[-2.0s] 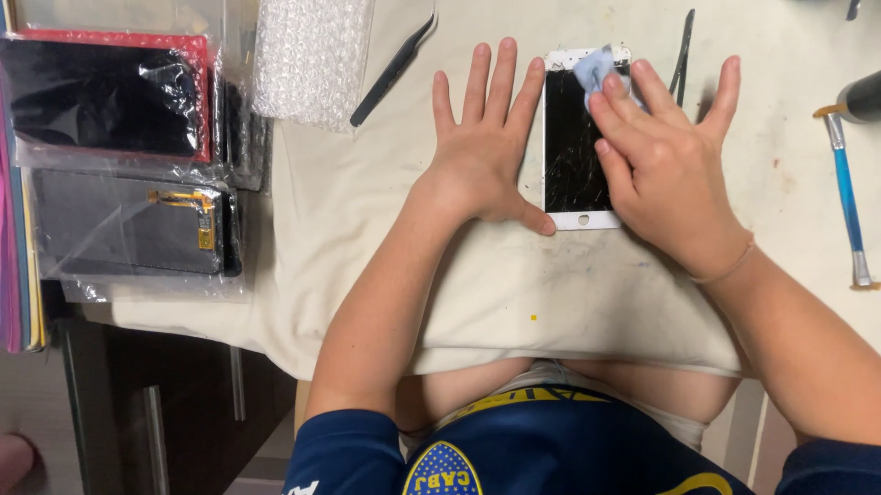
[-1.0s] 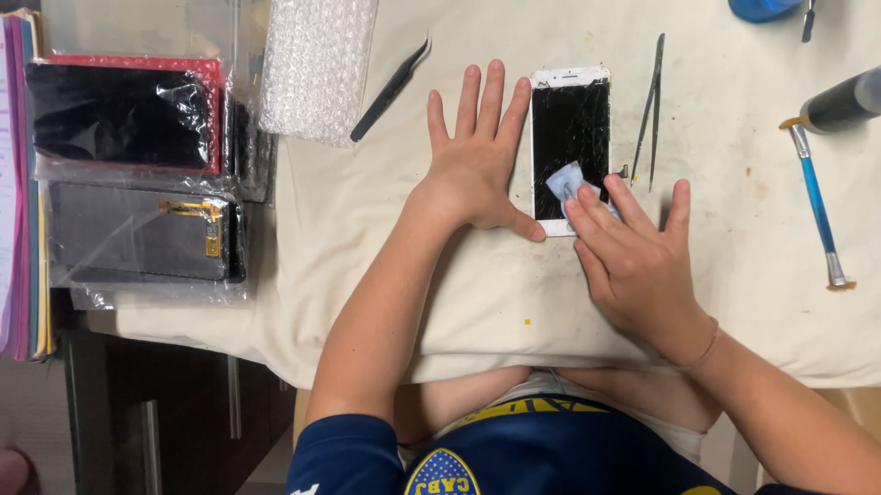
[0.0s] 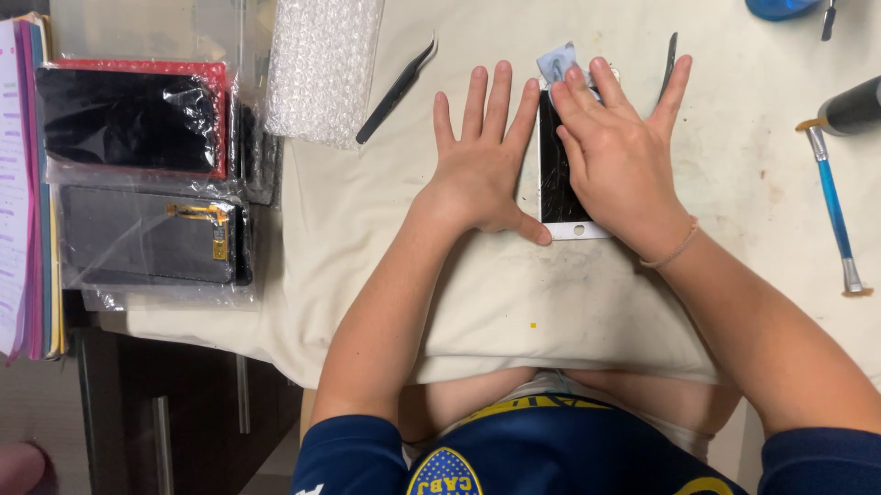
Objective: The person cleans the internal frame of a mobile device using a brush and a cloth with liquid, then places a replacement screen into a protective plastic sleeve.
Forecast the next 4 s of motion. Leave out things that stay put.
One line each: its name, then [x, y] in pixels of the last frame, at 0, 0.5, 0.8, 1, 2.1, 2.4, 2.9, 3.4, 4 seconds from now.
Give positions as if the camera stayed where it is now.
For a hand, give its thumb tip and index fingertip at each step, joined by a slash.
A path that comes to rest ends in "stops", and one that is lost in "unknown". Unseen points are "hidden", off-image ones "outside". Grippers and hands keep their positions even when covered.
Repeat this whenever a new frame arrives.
small light blue cleaning cloth: [557, 66] [562, 149] [561, 203] [551, 206] [545, 76] [548, 60] [546, 71] [560, 197] [587, 66]
right hand: [567, 124]/[555, 87] [575, 209]/[558, 175] [579, 258]/[559, 227] [570, 261]/[550, 230] [554, 121]/[535, 86] [562, 115]/[550, 69] [551, 141]/[537, 96] [580, 252]/[564, 219] [601, 134]/[585, 91]

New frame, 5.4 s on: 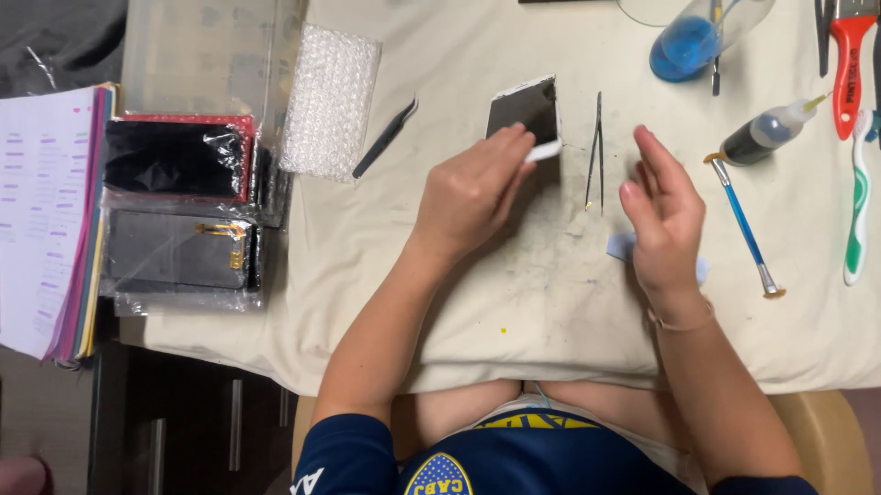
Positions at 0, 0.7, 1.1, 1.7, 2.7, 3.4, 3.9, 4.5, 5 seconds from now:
cracked white-framed phone screen: [526, 121] [550, 105] [560, 97] [549, 106] [487, 167] [509, 126] [449, 160] stops
bubble wrap sleeve: [330, 102] [336, 77] [337, 82] [364, 95] [347, 104] [383, 90] [332, 107] [362, 106] [362, 106]
left hand: [529, 168]/[533, 140] [378, 103]/[320, 66] [382, 114]/[286, 82] [341, 73]/[380, 71] [350, 87]/[388, 87] [372, 113]/[387, 84] [376, 159]/[382, 65] [410, 162]/[404, 69] [387, 152]/[415, 79]
right hand: [624, 186]/[648, 134] [590, 109]/[595, 95] [602, 106]/[613, 95] [595, 118]/[614, 99] [537, 182]/[533, 177] [554, 137]/[557, 127] [497, 185]/[498, 157] [497, 188]/[500, 161] [494, 193]/[514, 164]

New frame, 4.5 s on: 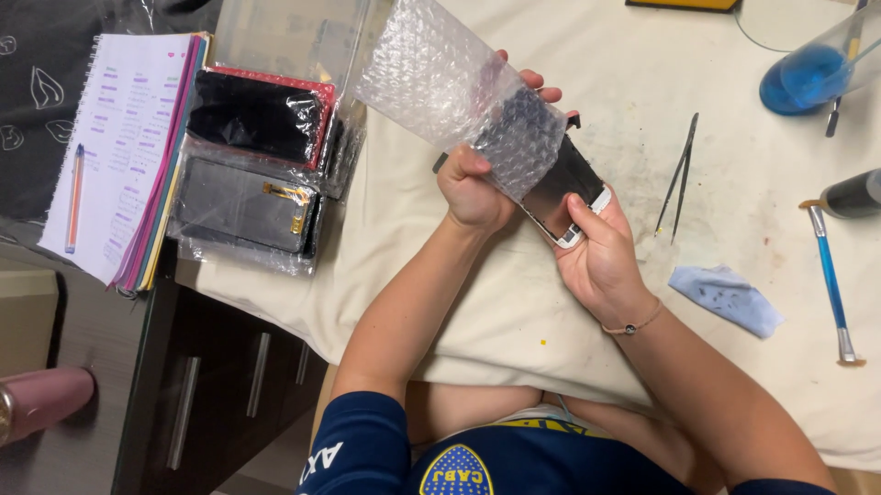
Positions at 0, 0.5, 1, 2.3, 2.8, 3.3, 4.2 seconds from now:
cracked white-framed phone screen: [537, 164] [534, 169] [540, 165] [580, 160] [587, 159] [601, 154] [611, 137]
bubble wrap sleeve: [458, 96] [459, 98] [461, 94] [508, 79] [517, 80] [531, 83] [573, 87]
left hand: [490, 160]/[502, 62] [470, 147]/[514, 74] [456, 125]/[463, 51] [530, 142]/[546, 113] [567, 143]/[574, 131] [548, 175]/[534, 182] [579, 160]/[569, 157]
right hand: [568, 199]/[575, 171] [564, 204]/[591, 176] [581, 193]/[621, 162] [609, 190]/[630, 179] [612, 188]/[636, 178] [643, 178]/[681, 171] [643, 175]/[684, 171]

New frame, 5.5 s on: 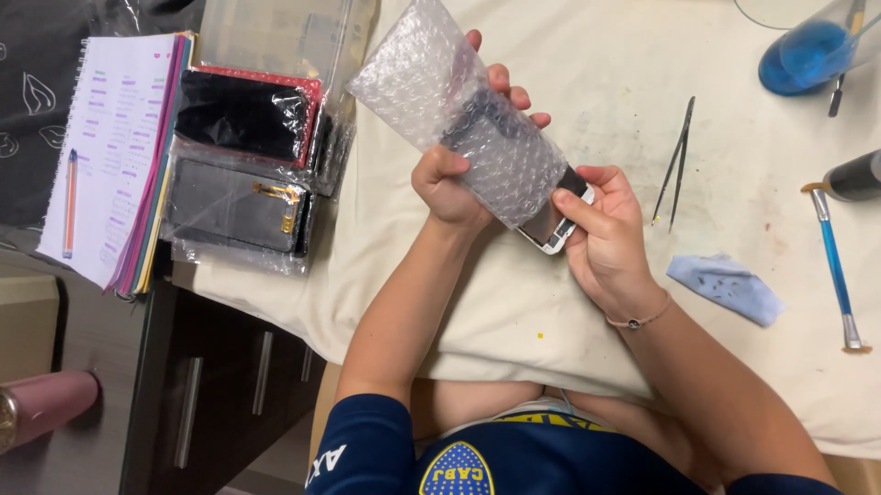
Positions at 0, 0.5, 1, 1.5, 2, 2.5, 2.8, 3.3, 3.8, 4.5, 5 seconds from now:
cracked white-framed phone screen: [516, 168] [523, 169] [587, 131] [567, 128] [566, 123] [555, 103] [555, 106] [544, 112] [550, 119] [590, 86] [609, 72]
bubble wrap sleeve: [457, 117] [463, 117] [554, 84] [571, 89] [561, 89] [556, 88] [556, 89] [547, 97] [548, 97] [582, 99] [597, 87]
small white screen bezel piece: hidden hidden hidden hidden hidden [585, 174] [627, 146] [554, 187] [543, 165] hidden hidden
left hand: [469, 161]/[474, 44] [468, 164]/[486, 83] [558, 147]/[554, 107] [551, 136]/[552, 152] [549, 133]/[550, 151] [518, 130]/[524, 87] [505, 157]/[549, 112] [516, 151]/[516, 131] [533, 135]/[527, 138] [543, 12]/[580, 18] [607, 31]/[630, 16]
right hand: [560, 194]/[582, 172] [564, 194]/[589, 175] [600, 176]/[637, 165] [552, 201]/[573, 152] [564, 182]/[596, 142] [599, 159]/[605, 152] [666, 145]/[657, 141] [585, 188]/[580, 184] [561, 177]/[563, 176] [629, 92]/[692, 54] [674, 47]/[656, 57]

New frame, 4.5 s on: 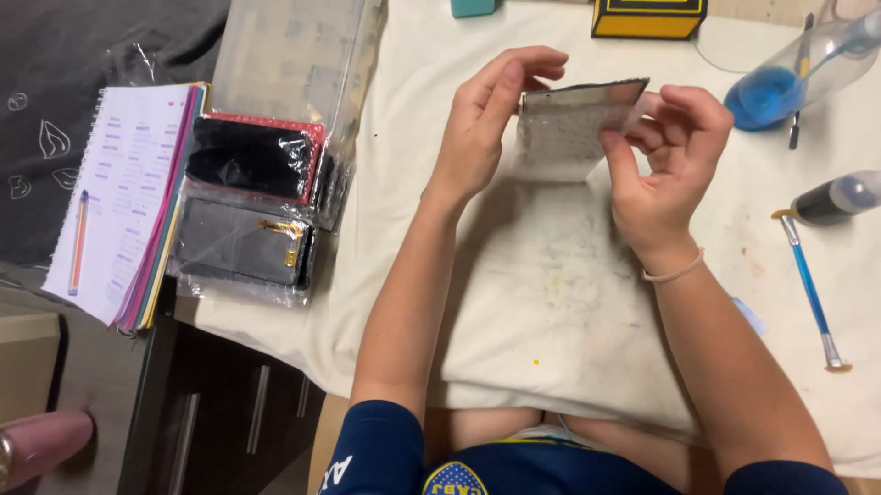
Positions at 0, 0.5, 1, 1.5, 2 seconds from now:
cracked white-framed phone screen: [574, 127] [590, 115] [598, 129] [599, 148] [585, 157]
bubble wrap sleeve: [567, 138] [580, 128] [591, 138] [597, 150] [583, 163]
left hand: [528, 66]/[561, 69] [586, 81]/[605, 69] [591, 115]/[607, 102] [570, 117]/[564, 112] [564, 103]/[563, 112]
right hand: [610, 130]/[663, 98] [647, 93]/[632, 101] [643, 96]/[633, 113] [652, 134]/[652, 159] [647, 163]/[639, 175]

